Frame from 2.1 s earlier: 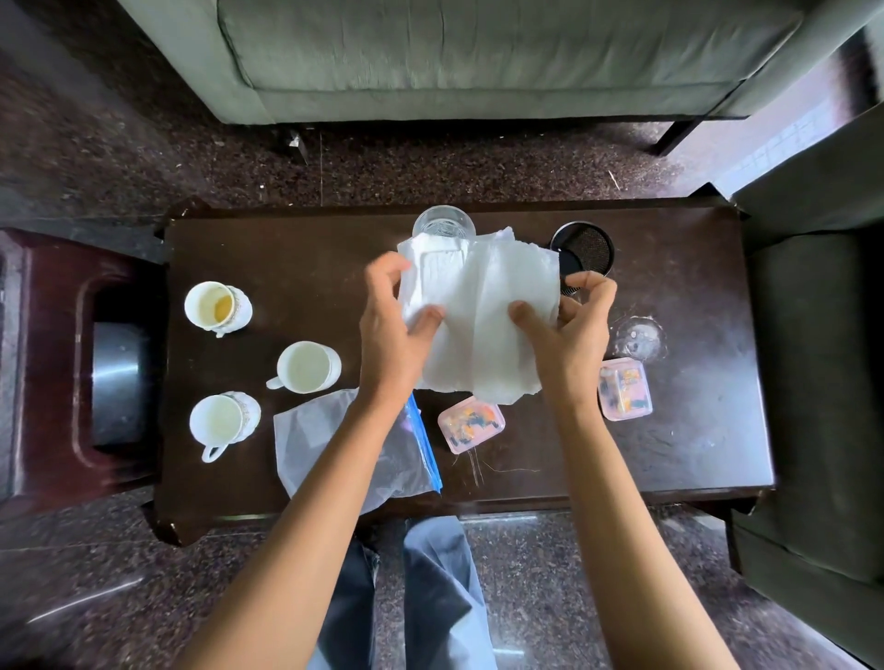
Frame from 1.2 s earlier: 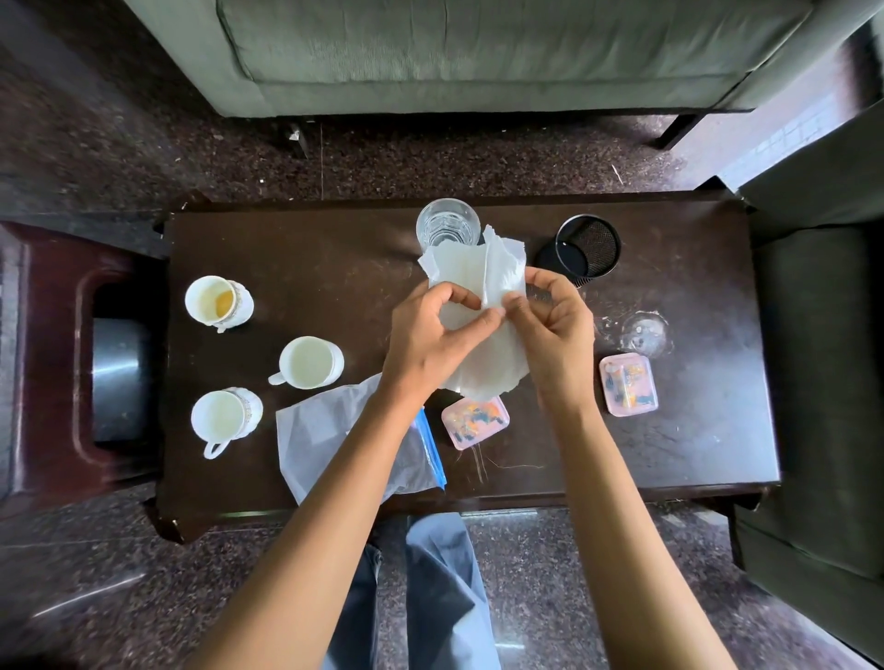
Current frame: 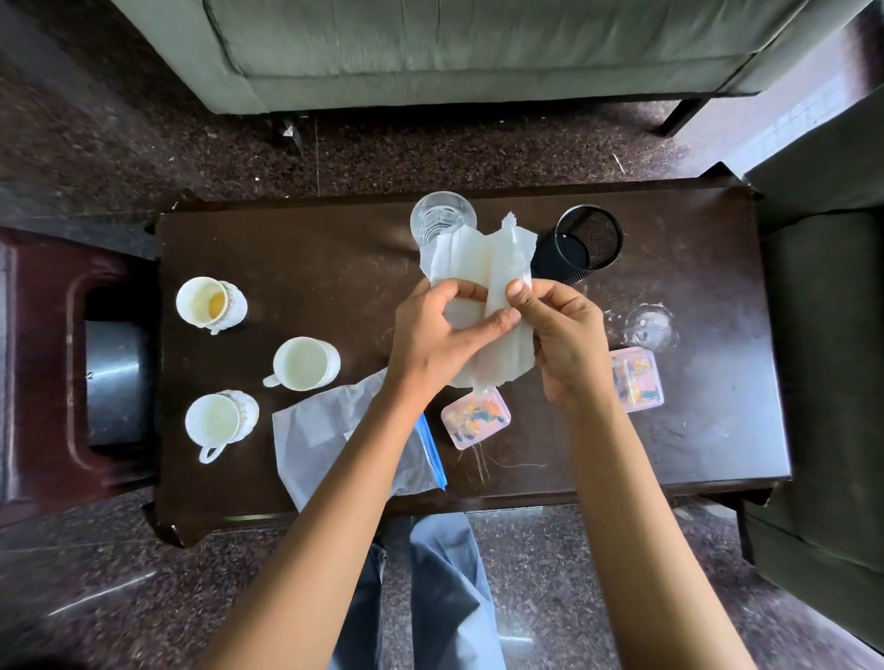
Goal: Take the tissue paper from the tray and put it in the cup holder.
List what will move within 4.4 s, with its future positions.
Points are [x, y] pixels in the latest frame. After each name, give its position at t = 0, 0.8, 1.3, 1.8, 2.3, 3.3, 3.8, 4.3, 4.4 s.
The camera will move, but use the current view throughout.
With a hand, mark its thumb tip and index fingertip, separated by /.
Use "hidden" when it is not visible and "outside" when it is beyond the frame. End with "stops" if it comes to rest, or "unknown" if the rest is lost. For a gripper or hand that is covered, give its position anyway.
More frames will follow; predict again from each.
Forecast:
white tissue paper: [483, 293] [495, 297] [503, 298] [524, 281] [626, 175] [589, 208] [600, 221] [599, 229] [595, 229]
left hand: [513, 308]/[485, 291] [447, 288]/[465, 292] [481, 296]/[430, 273] [488, 273]/[486, 269] [587, 181]/[581, 165] [571, 225]/[556, 228] [567, 220]/[556, 222] stops
right hand: [509, 287]/[506, 296] [558, 278]/[567, 272] [543, 292]/[585, 265] [546, 301]/[557, 294] [627, 212]/[639, 200] [590, 235]/[580, 255] [601, 236]/[594, 270] [614, 240]/[610, 255] [610, 244]/[602, 263]

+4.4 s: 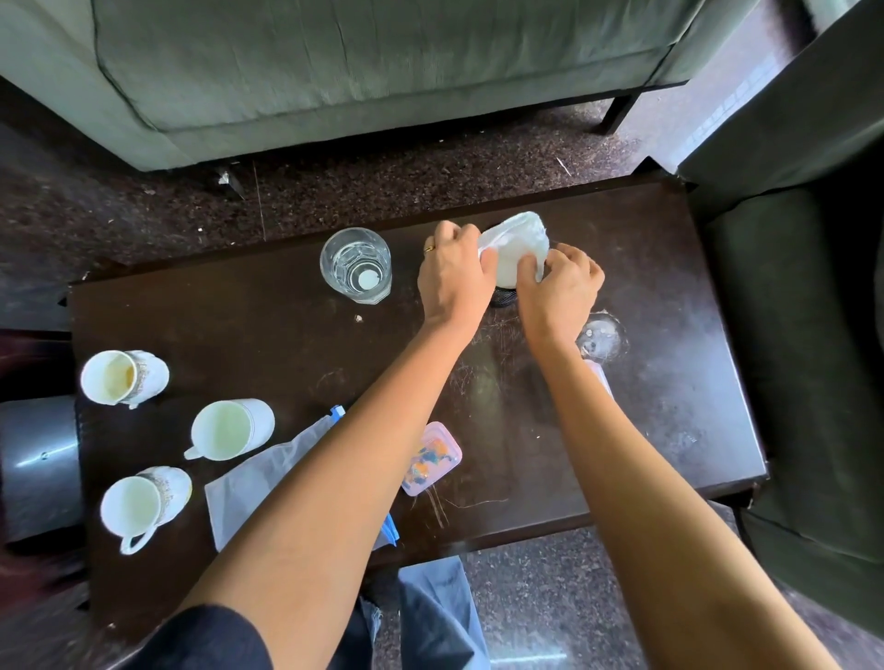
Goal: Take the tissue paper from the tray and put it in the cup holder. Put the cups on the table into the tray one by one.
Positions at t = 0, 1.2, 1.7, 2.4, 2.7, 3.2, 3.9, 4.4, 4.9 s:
white tissue paper: [515, 246] [487, 258] [487, 258] hidden hidden hidden hidden hidden hidden
pale greenish-white mug: [231, 428] [231, 428] [209, 433] outside outside outside outside stops
empty white patterned cup: [144, 503] [144, 503] [144, 503] [144, 503] [144, 503] [144, 503] [144, 503] [144, 503] [62, 491]
left hand: [485, 247]/[471, 243] [155, 449]/[159, 444] [69, 462]/[77, 453] outside outside outside outside [21, 468]/[45, 459] outside
right hand: [532, 259]/[530, 279] [233, 475]/[239, 405] [203, 461]/[195, 399] outside outside outside outside [115, 558]/[102, 474] [88, 516]/[35, 471]

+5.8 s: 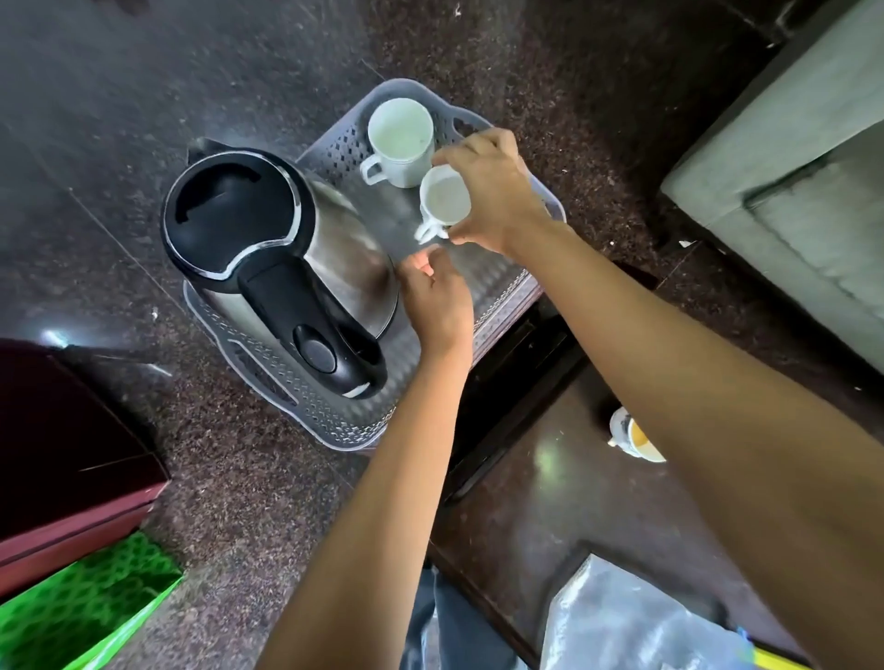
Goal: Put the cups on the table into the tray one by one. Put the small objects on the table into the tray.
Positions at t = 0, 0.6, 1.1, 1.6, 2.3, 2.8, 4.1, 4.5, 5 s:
white cup with tea residue: [635, 435] [635, 435] [635, 435] [639, 428] [601, 223] [483, 227] [497, 224] stops
left hand: [433, 254]/[437, 260] [465, 221]/[471, 223] [645, 325]/[654, 323] [626, 401]/[632, 403] [479, 228]/[480, 222] [437, 252]/[443, 241] [751, 560]/[764, 550] outside outside
right hand: [443, 236]/[435, 157] [452, 195]/[469, 103] [685, 361]/[736, 317] [633, 466]/[647, 400] [578, 267]/[614, 185] [484, 253]/[488, 196] [800, 659]/[866, 621] outside outside/[800, 651]

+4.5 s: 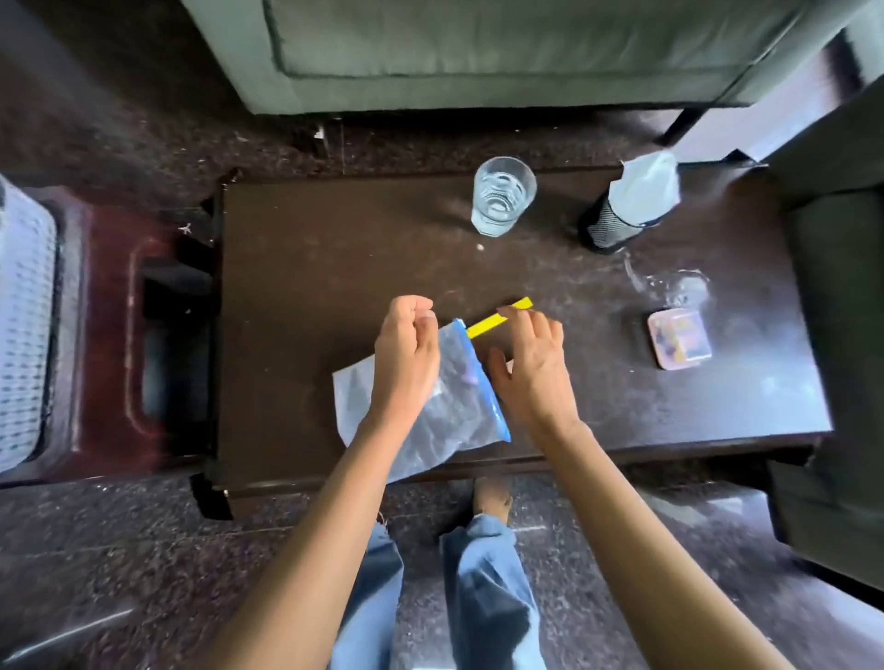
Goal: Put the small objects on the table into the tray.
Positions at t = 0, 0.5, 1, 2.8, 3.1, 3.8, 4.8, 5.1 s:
yellow stick: [497, 319] [490, 322] [484, 276] hidden hidden outside stops
left hand: [422, 314]/[431, 306] [450, 319]/[453, 312] [382, 307]/[388, 299] unknown
right hand: [505, 352]/[505, 318] [523, 317]/[494, 298] [513, 289]/[509, 276] outside outside [61, 158]/[51, 138] [497, 372]/[490, 348] [471, 377]/[463, 352]

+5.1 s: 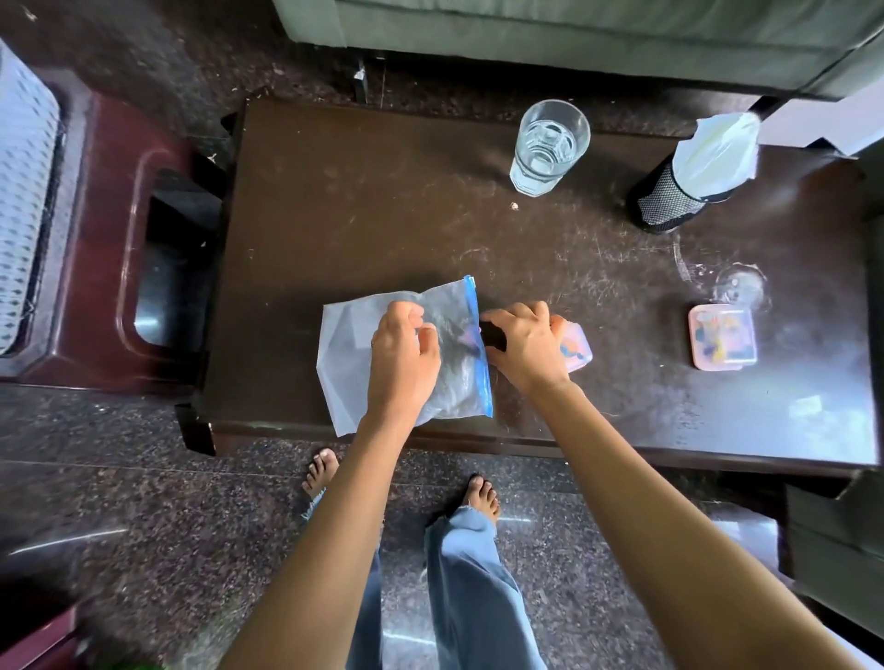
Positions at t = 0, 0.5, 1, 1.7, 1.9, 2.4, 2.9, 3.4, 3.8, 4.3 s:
small purple object: hidden [459, 334] [493, 256] [12, 95] outside outside outside outside outside hidden
small pink plastic box: [569, 347] [569, 347] [569, 347] [569, 347] [569, 347] [569, 347] [569, 347] [569, 347] [569, 347] [542, 351]
left hand: [423, 324]/[418, 313] [383, 318]/[380, 308] [335, 298]/[334, 286] outside outside outside outside outside [238, 196]/[243, 177] [460, 330]/[463, 314]
right hand: [484, 344]/[480, 317] [448, 337]/[442, 319] [481, 271]/[479, 248] outside outside outside outside outside [356, 158]/[348, 164] [531, 358]/[558, 320]

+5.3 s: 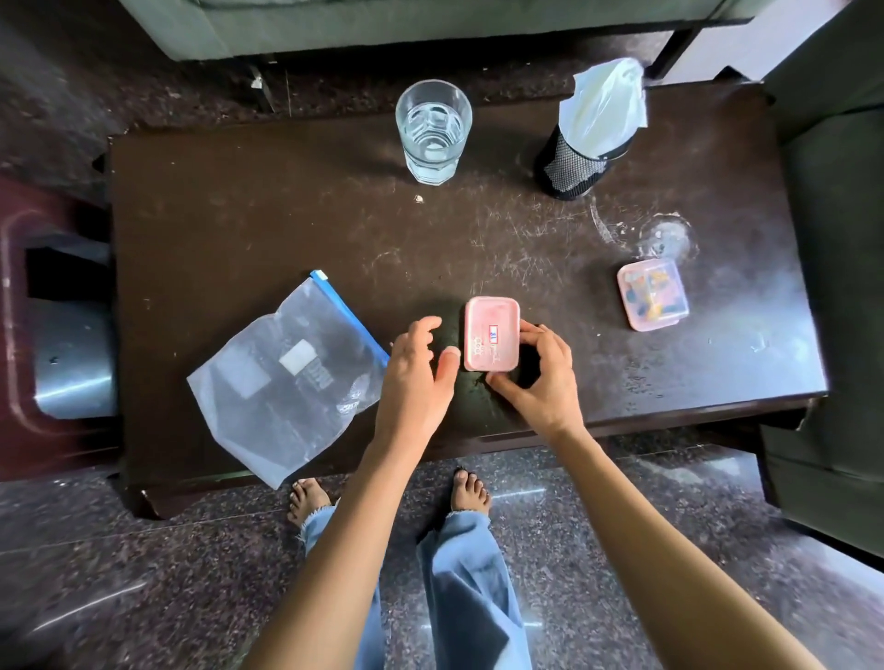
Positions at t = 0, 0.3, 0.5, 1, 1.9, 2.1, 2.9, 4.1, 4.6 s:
small pink plastic box: [492, 334] [496, 333] [502, 335] [500, 335] [484, 321] [372, 266] outside outside hidden
small pink plastic box: [652, 293] [652, 293] [647, 290] [570, 318] [586, 316] stops
left hand: [448, 347]/[437, 320] [487, 357]/[465, 327] [488, 357]/[466, 325] [485, 352]/[454, 325] [373, 309]/[354, 292] [264, 296]/[243, 284] outside [54, 313]/[47, 295] [404, 332]/[394, 312]
right hand: [490, 377]/[513, 340] [597, 336]/[619, 302] [620, 313]/[666, 271] [609, 333]/[585, 331] [459, 338]/[518, 308] [364, 290]/[415, 242] outside [143, 241]/[80, 179] [521, 323]/[574, 289]

